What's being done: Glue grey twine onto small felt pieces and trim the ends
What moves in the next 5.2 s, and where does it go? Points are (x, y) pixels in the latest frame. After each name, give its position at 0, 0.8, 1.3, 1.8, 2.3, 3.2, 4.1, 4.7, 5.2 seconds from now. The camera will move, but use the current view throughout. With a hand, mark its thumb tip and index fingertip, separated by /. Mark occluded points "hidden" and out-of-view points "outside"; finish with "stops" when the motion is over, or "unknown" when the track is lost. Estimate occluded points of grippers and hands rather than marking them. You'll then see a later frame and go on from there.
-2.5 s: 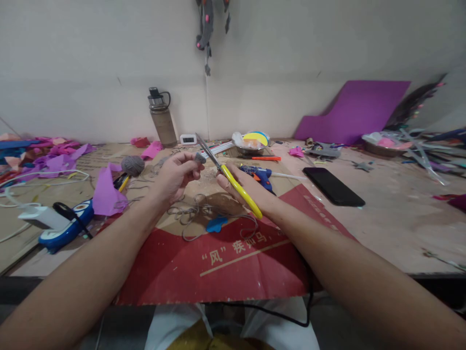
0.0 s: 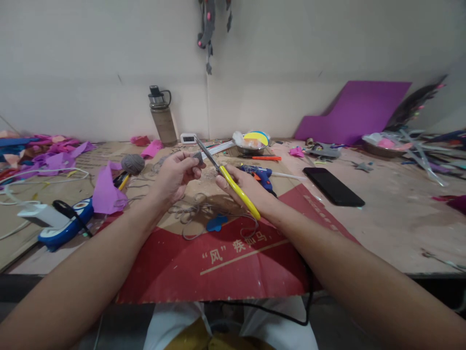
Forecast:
small grey twine-covered felt piece: (198, 157) (200, 160) (200, 159) (182, 160) (179, 162) (187, 159) (193, 158) (197, 159) (198, 157)
left hand: (202, 161)/(196, 161) (203, 162)/(196, 161) (204, 161)/(197, 161) (197, 162)/(195, 156) (190, 160)/(189, 153) (196, 165)/(196, 158) (199, 166)/(202, 158) (199, 164)/(201, 159) (201, 161)/(198, 158)
right hand: (216, 183)/(224, 184) (215, 182)/(220, 185) (213, 183)/(218, 183) (217, 179)/(224, 160) (219, 178)/(223, 158) (225, 177)/(224, 161) (219, 179)/(222, 161) (218, 178)/(222, 165) (229, 186)/(231, 179)

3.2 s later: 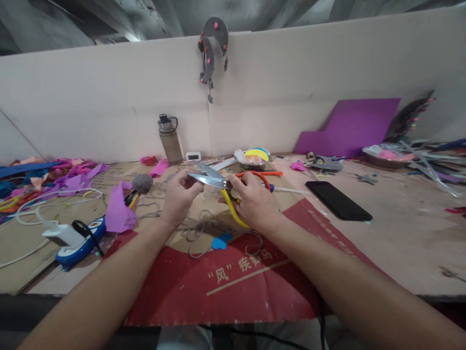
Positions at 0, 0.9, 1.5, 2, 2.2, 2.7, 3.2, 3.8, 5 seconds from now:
scissors with yellow and red handles: (226, 187) (227, 188) (228, 189) (230, 195) (227, 198) (233, 208) stops
small grey twine-covered felt piece: (194, 179) (199, 178) (203, 178) (204, 177) (206, 178) (215, 185) (224, 191) (219, 188) (223, 187)
left hand: (202, 184)/(202, 178) (204, 185)/(207, 178) (205, 183)/(207, 179) (207, 181)/(204, 177) (207, 180)/(205, 179) (214, 184)/(211, 190) (217, 182)/(221, 193) (219, 187)/(217, 188) (221, 191)/(220, 183)
right hand: (229, 194)/(227, 179) (223, 197)/(226, 180) (222, 196)/(226, 183) (233, 203)/(236, 195) (235, 208)/(232, 195) (227, 188)/(223, 191) (227, 188)/(230, 192) (238, 193)/(236, 191) (228, 188)/(232, 193)

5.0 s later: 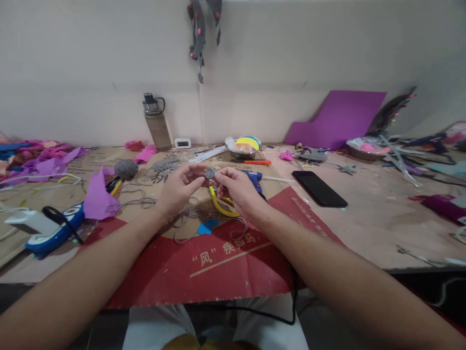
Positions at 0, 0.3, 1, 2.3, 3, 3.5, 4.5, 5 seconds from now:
left hand: (206, 178)/(207, 170) (206, 176)/(207, 172) (205, 173)/(202, 180) (212, 178)/(209, 181) (207, 181)/(203, 187) (215, 183)/(211, 184) (210, 181)/(206, 185) (213, 185)/(212, 180)
right hand: (214, 175)/(218, 180) (214, 175)/(218, 179) (217, 174)/(214, 174) (217, 174)/(219, 181) (224, 176)/(219, 174) (218, 180)/(218, 185) (231, 169)/(230, 168) (212, 179)/(216, 183)

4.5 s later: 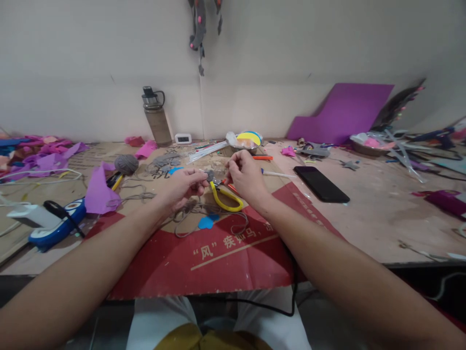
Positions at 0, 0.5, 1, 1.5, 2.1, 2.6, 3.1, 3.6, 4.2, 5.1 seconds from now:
left hand: (210, 176)/(206, 180) (213, 180)/(212, 175) (213, 180)/(213, 179) (208, 185)/(208, 187) (210, 175)/(209, 171) (210, 175)/(208, 167) (212, 175)/(208, 182) stops
right hand: (231, 163)/(231, 163) (212, 173)/(216, 178) (213, 176)/(218, 181) (211, 182)/(214, 185) (208, 182)/(208, 168) (207, 185)/(204, 172) (209, 180)/(213, 172) (220, 167)/(220, 173) (224, 168)/(216, 172) (219, 171)/(216, 174)

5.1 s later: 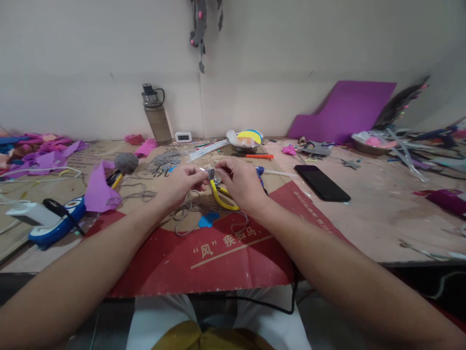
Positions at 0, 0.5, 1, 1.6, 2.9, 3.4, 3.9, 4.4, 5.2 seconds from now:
left hand: (212, 174)/(207, 181) (213, 174)/(206, 178) (211, 171)/(203, 171) (217, 177)/(212, 181) (212, 175)/(209, 167) (214, 176)/(210, 168) (214, 170)/(212, 170) (208, 170)/(209, 176) (208, 169)/(208, 175)
right hand: (220, 169)/(217, 172) (222, 172)/(220, 174) (231, 151)/(236, 167) (216, 170)/(218, 173) (231, 154)/(237, 169) (218, 173)/(215, 163) (214, 170)/(216, 173) (213, 173)/(216, 178) (213, 173)/(216, 179)

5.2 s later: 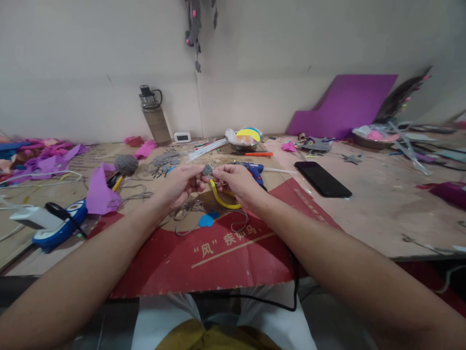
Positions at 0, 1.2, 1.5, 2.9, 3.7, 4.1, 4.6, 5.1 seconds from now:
small grey twine-covered felt piece: (208, 170) (204, 167) (205, 169) (205, 169) (199, 165) (206, 168) (192, 160) (192, 160)
left hand: (206, 168)/(207, 174) (200, 172)/(200, 173) (201, 172)/(199, 174) (201, 174)/(202, 173) (196, 170)/(195, 170) (203, 174)/(201, 174) (189, 166)/(188, 165) (191, 164)/(187, 165)
right hand: (212, 172)/(215, 178) (211, 171)/(213, 178) (210, 172)/(212, 177) (214, 174)/(213, 176) (229, 165)/(227, 163) (212, 172)/(209, 177) (228, 155)/(230, 170) (220, 162)/(217, 167)

